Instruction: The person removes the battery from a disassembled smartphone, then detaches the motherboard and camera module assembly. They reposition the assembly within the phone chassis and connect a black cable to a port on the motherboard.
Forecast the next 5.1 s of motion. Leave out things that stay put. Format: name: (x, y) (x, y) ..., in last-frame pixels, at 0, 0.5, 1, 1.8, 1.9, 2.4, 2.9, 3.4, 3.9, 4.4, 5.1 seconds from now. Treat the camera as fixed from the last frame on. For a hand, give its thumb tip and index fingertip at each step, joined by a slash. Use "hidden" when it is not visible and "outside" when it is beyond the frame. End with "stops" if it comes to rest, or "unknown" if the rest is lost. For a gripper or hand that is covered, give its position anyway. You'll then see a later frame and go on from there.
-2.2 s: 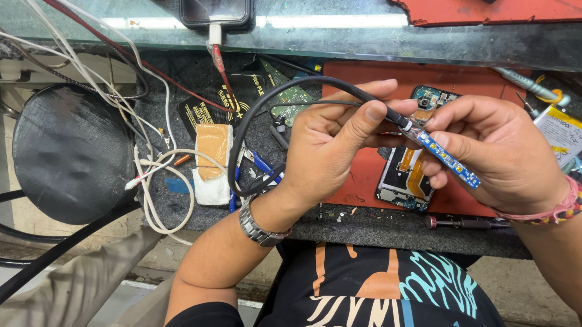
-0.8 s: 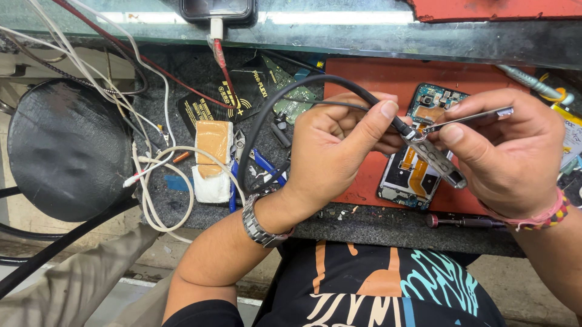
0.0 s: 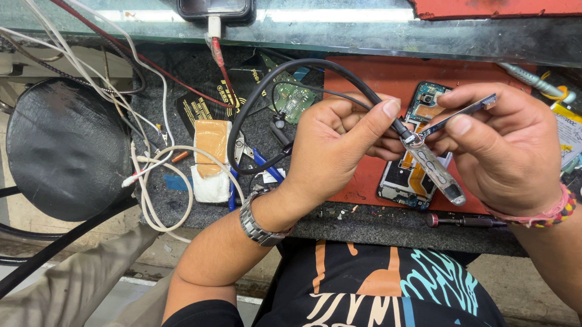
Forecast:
black neckband earphones with blue circuit board: (280, 68) (276, 67) (276, 68) (271, 81) (272, 82) (273, 82) (270, 82) (266, 79) (267, 79) (265, 92) (278, 118)
left hand: (386, 109)/(399, 110) (381, 106)/(391, 108) (371, 98)/(382, 97) (345, 90)/(355, 83) (345, 90)/(355, 83) (347, 89)/(357, 83) (344, 87)/(354, 81) (338, 83)/(349, 78) (337, 83)/(349, 77) (331, 103)/(348, 93) (373, 117)/(380, 102)
right hand: (459, 123)/(449, 111) (480, 117)/(455, 110) (470, 134)/(468, 121) (426, 148)/(438, 137) (431, 145)/(444, 133) (454, 133)/(477, 116) (468, 132)/(479, 115) (457, 121)/(460, 126) (440, 130)/(463, 121) (435, 153)/(462, 152) (453, 138)/(485, 133)

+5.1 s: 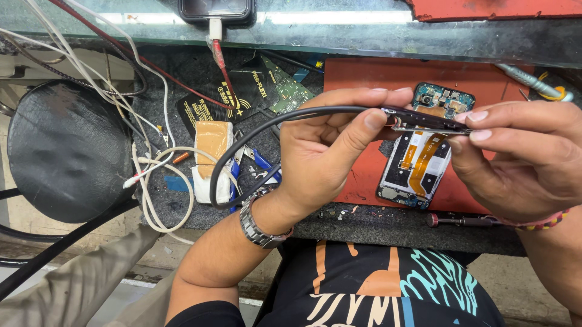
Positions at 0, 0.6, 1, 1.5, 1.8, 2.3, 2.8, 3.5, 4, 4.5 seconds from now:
black neckband earphones with blue circuit board: (278, 119) (281, 114) (282, 123) (275, 115) (271, 103) (272, 90) (272, 104) (276, 108) (275, 124) (274, 132)
left hand: (373, 117)/(380, 103) (385, 126)/(383, 98) (389, 133)/(385, 100) (383, 122)/(377, 101) (378, 118)/(370, 98) (374, 112)/(370, 94) (380, 119)/(372, 99) (386, 127)/(378, 104) (401, 148)/(397, 123) (401, 152)/(398, 130)
right hand: (452, 139)/(484, 133) (451, 129)/(473, 116) (446, 129)/(470, 116) (437, 129)/(454, 120) (435, 132)/(452, 116) (428, 130)/(448, 108) (438, 128)/(452, 107) (439, 131)/(458, 109) (431, 142)/(454, 125) (431, 143)/(451, 129)

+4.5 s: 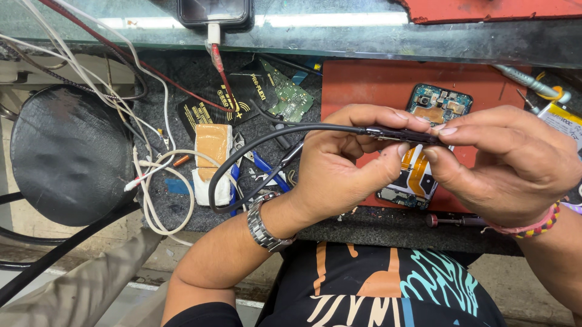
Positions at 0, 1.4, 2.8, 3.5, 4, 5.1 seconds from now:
black neckband earphones with blue circuit board: (273, 134) (271, 129) (272, 84) (272, 158) (272, 141) (277, 119)
left hand: (399, 153)/(396, 130) (396, 148)/(398, 127) (410, 137)/(416, 109) (414, 168)/(417, 140) (414, 158)/(415, 131) (366, 113)/(383, 96)
right hand: (429, 143)/(449, 129) (427, 144)/(443, 129) (446, 128)/(464, 112) (438, 159)/(450, 154) (434, 150)/(456, 134) (429, 132)/(441, 117)

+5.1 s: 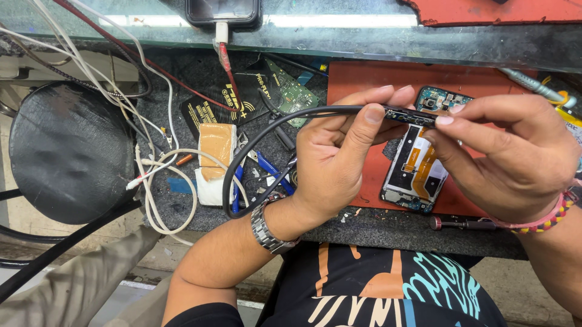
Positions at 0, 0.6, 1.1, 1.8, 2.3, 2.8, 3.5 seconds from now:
black neckband earphones with blue circuit board: (284, 119) (294, 150) (289, 140) (289, 143) (194, 106) (236, 110) (242, 116)
left hand: (372, 114)/(389, 98) (380, 128)/(396, 105) (376, 121)/(391, 101) (371, 116)/(385, 95) (234, 84)/(258, 65) (264, 107)/(289, 136) (417, 132)/(406, 124)
right hand: (434, 135)/(447, 119) (436, 129)/(457, 107) (436, 121)/(457, 116) (428, 132)/(447, 122) (471, 101)/(482, 83) (445, 149)/(460, 83) (443, 146)/(449, 89)

